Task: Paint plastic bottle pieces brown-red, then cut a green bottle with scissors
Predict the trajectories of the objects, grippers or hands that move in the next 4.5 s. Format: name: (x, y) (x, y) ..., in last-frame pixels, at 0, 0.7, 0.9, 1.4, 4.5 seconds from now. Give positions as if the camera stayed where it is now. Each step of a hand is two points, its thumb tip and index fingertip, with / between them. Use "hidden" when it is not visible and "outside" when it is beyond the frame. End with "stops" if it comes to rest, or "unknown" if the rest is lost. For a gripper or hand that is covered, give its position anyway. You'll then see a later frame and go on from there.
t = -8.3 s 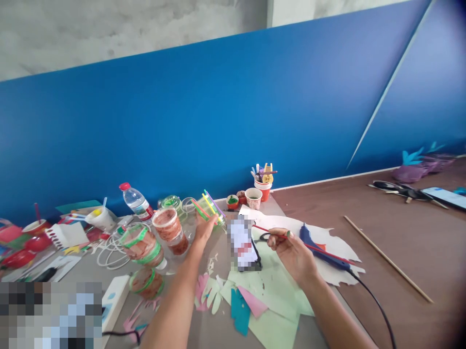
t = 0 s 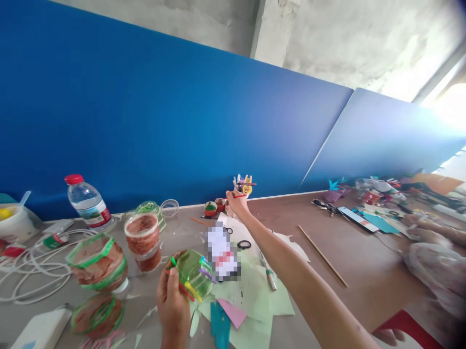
thin red paintbrush: (239, 196) (236, 197) (236, 203) (240, 223) hidden
right hand: (227, 191)/(228, 199) (222, 193)/(225, 199) (227, 201)/(232, 199) (235, 221)/(239, 211) unknown

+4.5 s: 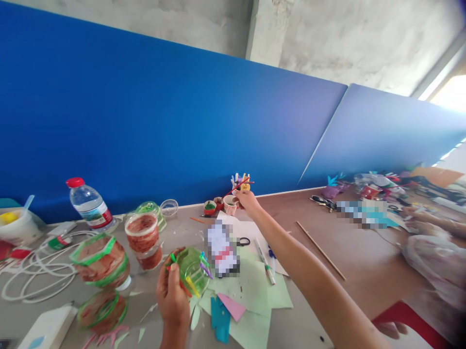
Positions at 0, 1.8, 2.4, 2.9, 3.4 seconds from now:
green plastic bottle piece: (191, 271) (228, 271) (221, 289) (219, 288) (209, 281)
purple and green straws: (205, 265) (238, 249) (239, 277) (243, 277) (257, 279)
yellow straw: (192, 286) (228, 275) (223, 288) (216, 286) (207, 276)

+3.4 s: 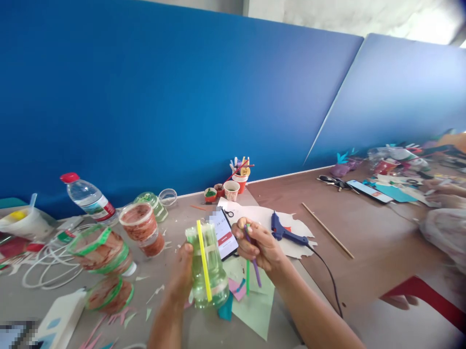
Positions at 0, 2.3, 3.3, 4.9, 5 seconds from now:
green plastic bottle piece: (206, 266) (194, 251) (208, 244) (208, 232) (204, 232)
left hand: (194, 243)/(206, 245) (167, 235)/(188, 234) (175, 253)/(199, 231) unknown
right hand: (246, 228)/(241, 229) outside (210, 252)/(207, 221) (216, 232)/(207, 216) (213, 232)/(206, 217)

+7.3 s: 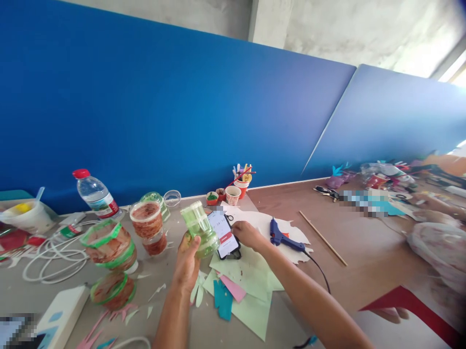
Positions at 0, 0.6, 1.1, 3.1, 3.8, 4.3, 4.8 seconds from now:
green plastic bottle piece: (199, 229) (200, 230) (209, 232) (204, 231) (200, 229) (209, 233) (208, 231)
black smartphone: (223, 234) (208, 204) hidden (187, 188) stops
black-handled scissors: (236, 250) (236, 250) (236, 250) (236, 250) (235, 244) (238, 243) (239, 238)
left hand: (199, 234)/(200, 225) (200, 234)/(200, 224) (208, 237)/(208, 226) (204, 235)/(203, 226) (199, 232)/(200, 232) (207, 234)/(208, 232) (203, 234)/(207, 233)
right hand: (234, 230)/(233, 237) (220, 212)/(216, 215) unknown

